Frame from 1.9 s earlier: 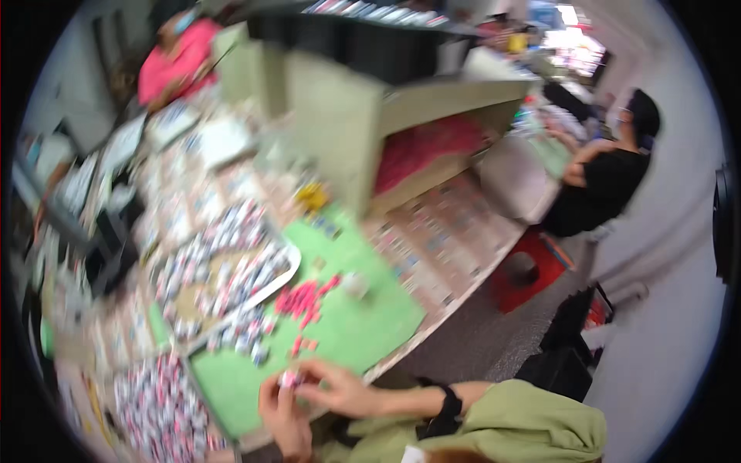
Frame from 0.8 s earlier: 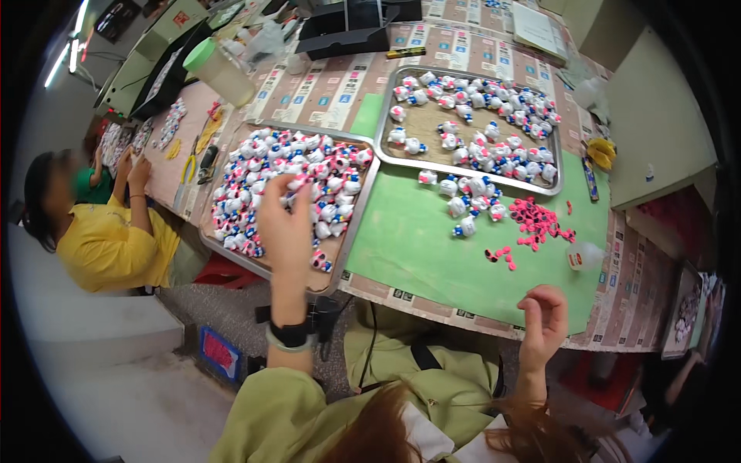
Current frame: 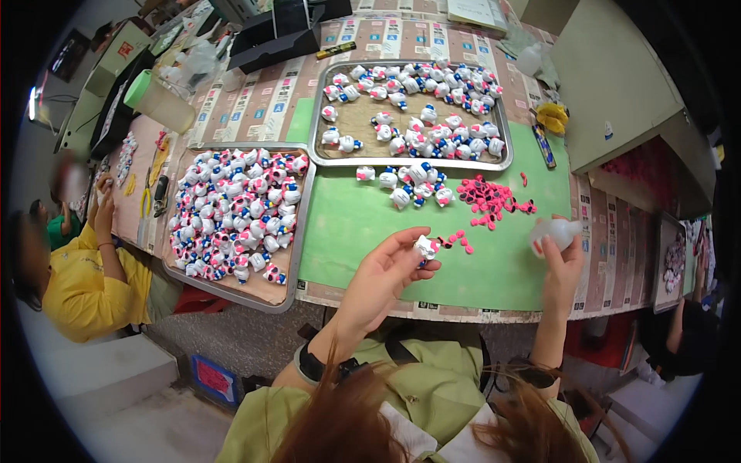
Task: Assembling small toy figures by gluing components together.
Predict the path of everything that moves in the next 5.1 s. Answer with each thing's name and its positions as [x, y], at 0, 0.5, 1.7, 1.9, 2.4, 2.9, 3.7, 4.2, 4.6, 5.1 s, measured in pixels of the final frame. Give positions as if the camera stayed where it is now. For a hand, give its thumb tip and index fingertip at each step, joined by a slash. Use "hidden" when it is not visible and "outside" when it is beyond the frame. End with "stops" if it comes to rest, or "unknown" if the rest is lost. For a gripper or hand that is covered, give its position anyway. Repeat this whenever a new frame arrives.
white cat toy figure: [426, 249] [433, 267] [432, 268] [433, 268] [416, 258] [417, 258] [454, 286] [448, 280] [454, 287] [456, 298]
translucent glue bottle: [555, 234] [509, 298] [513, 297] [511, 296] [553, 253] [548, 231] stops
pink toy sunglasses: [467, 245] [467, 245] [467, 245] [467, 245] [467, 245] [467, 245] [453, 263] [449, 281] stops
left hand: [420, 256]/[425, 234] [437, 284]/[433, 253] [436, 285]/[432, 256] [435, 286]/[433, 257] [420, 276]/[415, 247] [420, 272]/[414, 248] [451, 300]/[456, 273] [447, 292]/[451, 267] [447, 297]/[452, 273] [449, 308]/[452, 287]
right hand: [542, 238]/[554, 215] [489, 314]/[524, 284] [498, 310]/[529, 288] [495, 308]/[526, 287] [544, 260]/[565, 253] [483, 250]/[487, 244] [464, 278]/[464, 268] [464, 294]/[460, 285] [457, 299]/[461, 279] [457, 305]/[463, 291]

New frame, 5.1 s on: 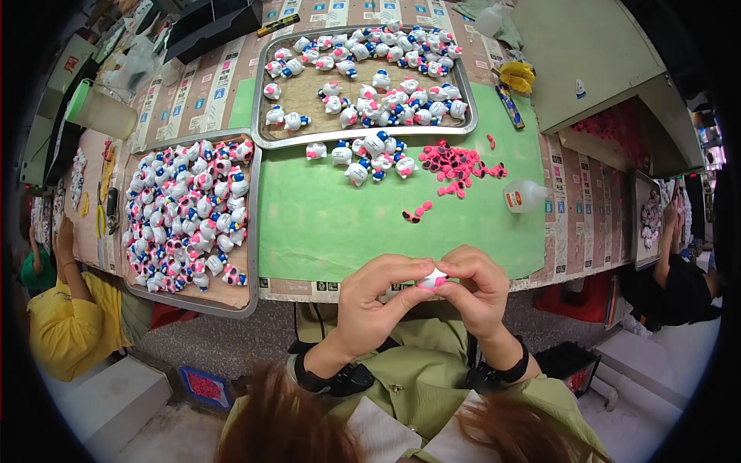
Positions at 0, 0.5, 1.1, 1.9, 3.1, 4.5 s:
white cat toy figure: [432, 279] [425, 261] [376, 236] hidden hidden hidden
white cat toy figure: [358, 172] [358, 172] [358, 172] [341, 185] [406, 238] [406, 240]
translucent glue bottle: [524, 196] [524, 196] [524, 196] [514, 196] [500, 265] [503, 266]
left hand: [426, 291]/[427, 268] [414, 269]/[422, 241] [379, 240]/[374, 219] [335, 200]/[330, 166] [406, 252]/[408, 219] [403, 256]/[406, 223]
right hand: [434, 285]/[439, 270] [422, 289]/[432, 248] [416, 284]/[430, 239] [498, 208]/[526, 185] [485, 283]/[510, 249] [485, 284]/[514, 256]

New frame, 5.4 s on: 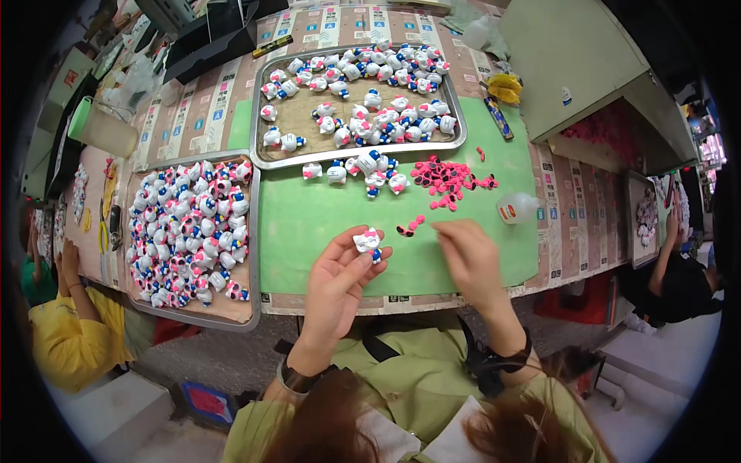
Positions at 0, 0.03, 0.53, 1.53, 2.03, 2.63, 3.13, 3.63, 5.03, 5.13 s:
white cat toy figure: [368, 243] [369, 244] [405, 261] [395, 256] [401, 260] [410, 262] [402, 259] [424, 285] [411, 274] [413, 269]
pink toy sunglasses: [417, 222] [417, 222] [428, 239] [436, 243] [440, 245] [414, 263] [403, 264] hidden hidden hidden
left hand: [365, 255]/[363, 226] [366, 257]/[365, 228] [401, 273]/[405, 246] [394, 268]/[398, 243] [399, 271]/[402, 247] [408, 275]/[407, 251] [403, 273]/[401, 245] [416, 299]/[419, 275] [400, 274]/[415, 255] [401, 271]/[413, 252]
right hand: [455, 240]/[456, 230] [446, 238]/[445, 228] [436, 244]/[438, 236] [452, 245]/[450, 235] [452, 251]/[453, 242] [430, 274]/[428, 265] [427, 282]/[425, 260] [428, 296]/[428, 274] [417, 288]/[423, 266] [417, 284]/[423, 261]

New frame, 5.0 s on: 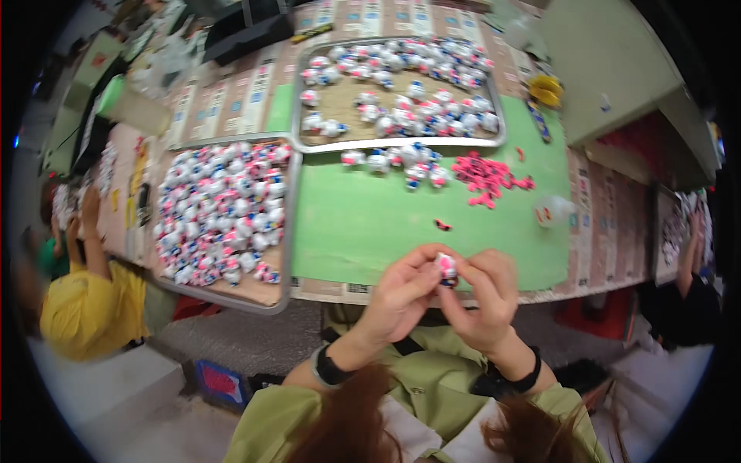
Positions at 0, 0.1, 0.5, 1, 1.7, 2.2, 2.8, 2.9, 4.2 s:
white cat toy figure: [446, 269] [448, 264] [385, 257] hidden hidden hidden hidden hidden hidden
white cat toy figure: [439, 176] [439, 176] [439, 176] [439, 176] [416, 202] [426, 243] [434, 254] [434, 254] [420, 250]
white cat toy figure: [377, 162] [377, 162] [377, 162] [377, 162] [342, 198] stops
translucent glue bottle: [555, 212] [555, 212] [555, 212] [555, 212] [551, 211] [514, 267] [516, 281] [516, 282] [536, 263]
left hand: [436, 268]/[451, 251] [436, 265]/[449, 247] [385, 260]/[377, 246] [389, 205]/[383, 176] [415, 214]/[419, 185] [435, 262]/[431, 225] [436, 272]/[436, 239] [437, 272]/[436, 239] [424, 267]/[421, 235]
right hand: [450, 284]/[459, 261] [451, 280]/[459, 257] [441, 285]/[448, 255] [556, 248]/[583, 228] [542, 217]/[567, 195] [505, 284]/[515, 252] [501, 304]/[529, 269] [501, 303]/[528, 269] [534, 274]/[544, 258]

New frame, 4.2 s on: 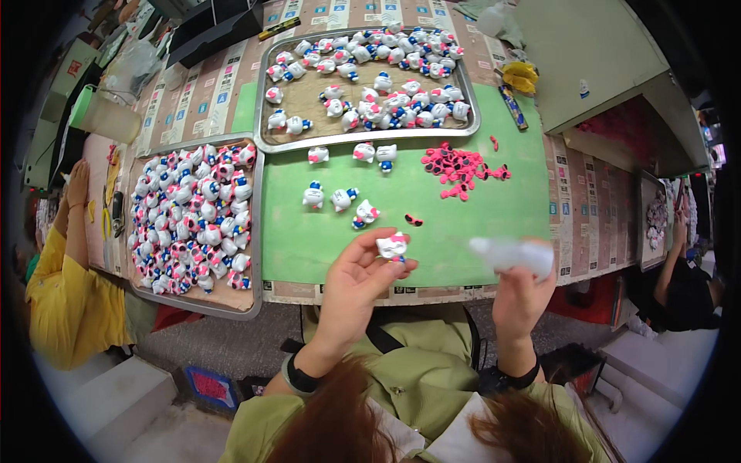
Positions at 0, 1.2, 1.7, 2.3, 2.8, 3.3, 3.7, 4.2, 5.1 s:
white cat toy figure: [393, 247] [394, 256] [393, 263] [412, 256] [421, 258] [422, 274] [401, 265] [406, 252] [390, 247]
translucent glue bottle: [515, 256] [529, 202] stops
pink toy sunglasses: [413, 220] [411, 232] [413, 244] [434, 253] [421, 260] hidden hidden hidden hidden
left hand: [398, 264]/[394, 231] [395, 271]/[394, 239] [392, 278]/[395, 247] [416, 275]/[414, 242] [426, 276]/[426, 244] [416, 285]/[419, 262] [397, 269]/[399, 250] [405, 261]/[407, 241] [381, 246]/[384, 229]
right hand: [513, 267]/[524, 249] [416, 243]/[417, 237] [421, 258]/[419, 248] [452, 264]/[449, 252] [448, 273]/[436, 257] [430, 280]/[429, 266] [415, 271]/[416, 260] [418, 263]/[419, 252] [402, 267]/[407, 237]

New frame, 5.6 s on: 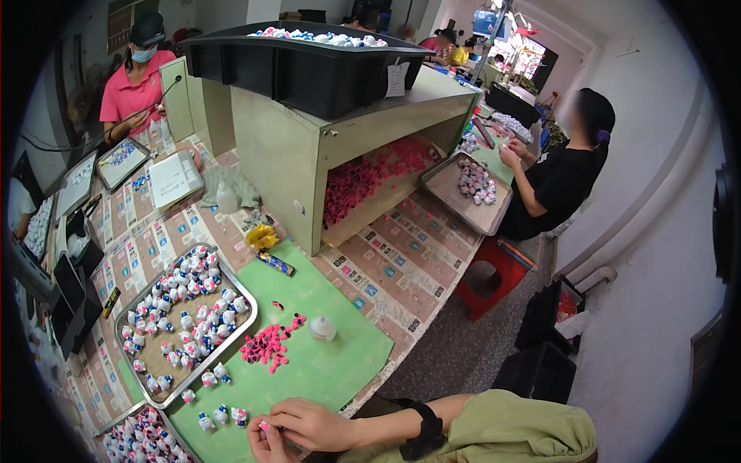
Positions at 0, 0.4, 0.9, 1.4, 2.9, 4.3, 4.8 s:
white cat toy figure: [266, 427] [270, 423] [277, 426] [282, 419] hidden hidden hidden
translucent glue bottle: [322, 329] [322, 329] [322, 329] [322, 329] [322, 329] [286, 265] [279, 267]
left hand: [267, 426]/[267, 419] [269, 426]/[268, 416] [279, 431]/[273, 419] [288, 431]/[272, 410] [138, 446]/[124, 433] [250, 238]/[254, 238] [250, 238]/[251, 238]
right hand: [284, 432]/[265, 418] [287, 431]/[270, 416] [289, 427]/[281, 421] [297, 423]/[280, 408] [359, 342]/[377, 303] [276, 272]/[276, 271] [267, 274]/[268, 273]

